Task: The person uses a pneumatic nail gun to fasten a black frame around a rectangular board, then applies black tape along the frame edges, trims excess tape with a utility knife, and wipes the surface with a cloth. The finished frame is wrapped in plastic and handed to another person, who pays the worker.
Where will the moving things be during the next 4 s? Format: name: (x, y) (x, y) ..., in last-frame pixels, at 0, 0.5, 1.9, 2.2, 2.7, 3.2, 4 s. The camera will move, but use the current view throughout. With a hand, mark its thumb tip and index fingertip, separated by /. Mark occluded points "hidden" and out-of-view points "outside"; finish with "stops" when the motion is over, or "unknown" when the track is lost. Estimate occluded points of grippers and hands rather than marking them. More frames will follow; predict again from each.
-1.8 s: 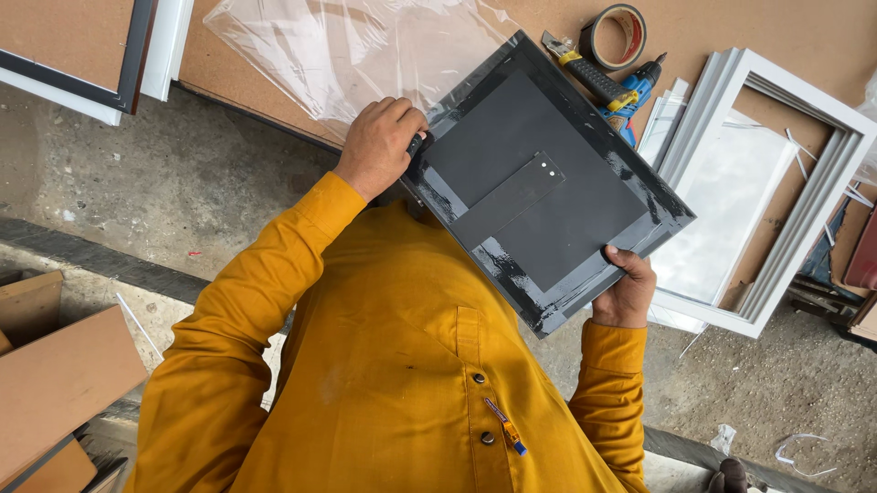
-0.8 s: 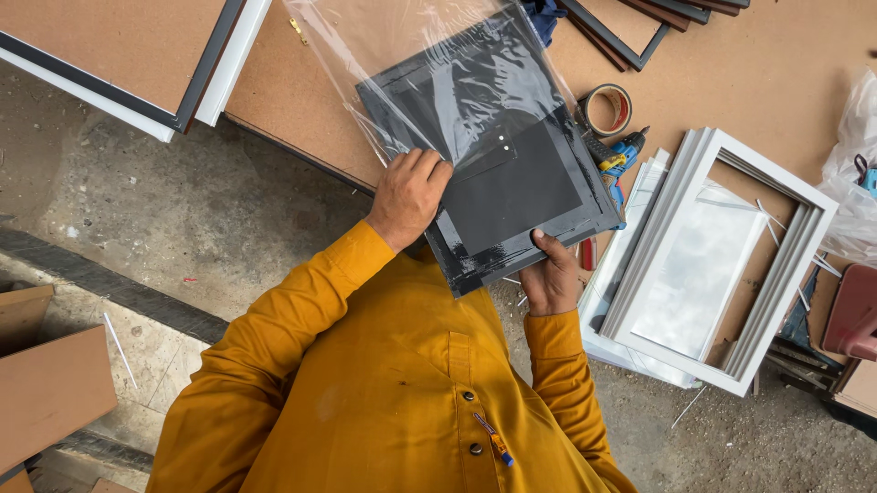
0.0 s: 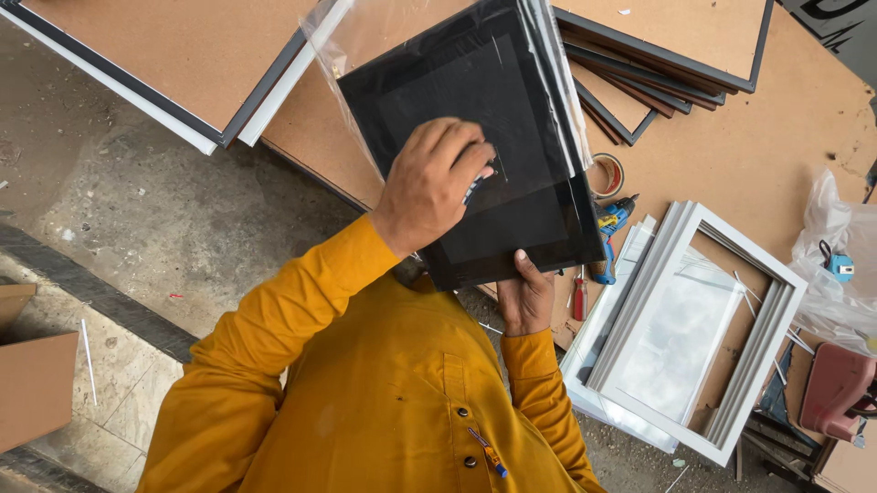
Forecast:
black picture frame: (473, 144) (574, 178) (524, 134) (539, 113) (536, 105) (569, 92) (595, 60)
clear plastic bag: (445, 89) (542, 150) (522, 120) (544, 107) (553, 93) (587, 75) (590, 63)
folded green banknotes: hidden hidden (177, 30) (177, 30) (177, 30) (244, 57) (433, 196)
left hand: (490, 167)/(492, 150) (612, 142)/(639, 117) outside (444, 52)/outside (470, 27)/outside (491, 19)/outside (328, 120)/(422, 109)
right hand: (520, 254)/(535, 228) (603, 240)/(631, 216) (615, 136)/(679, 101) (659, 134)/(682, 122) (650, 153)/(670, 144) (242, 47)/(269, 63) (431, 190)/(434, 196)

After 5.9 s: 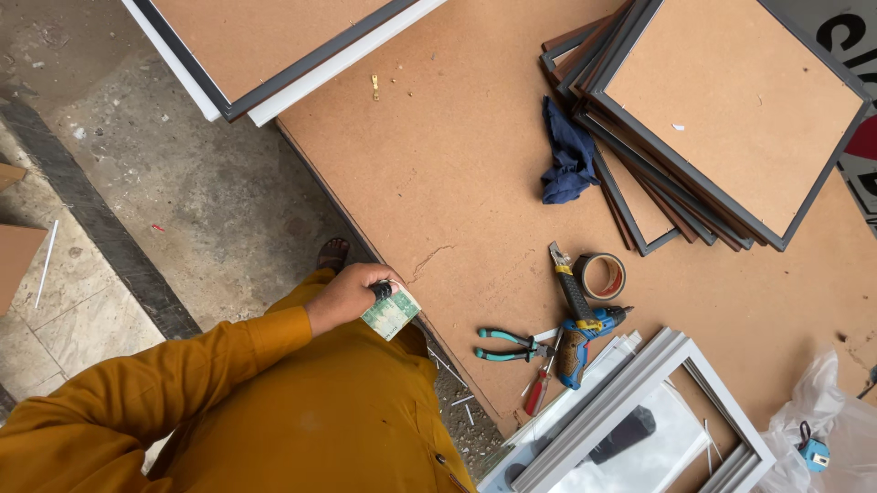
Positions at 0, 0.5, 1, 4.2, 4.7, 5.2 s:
folded green banknotes: (392, 312) (300, 244) (228, 210) outside outside outside
left hand: (386, 292)/(403, 293) (300, 222)/(314, 225) (227, 191)/(246, 192) outside outside outside

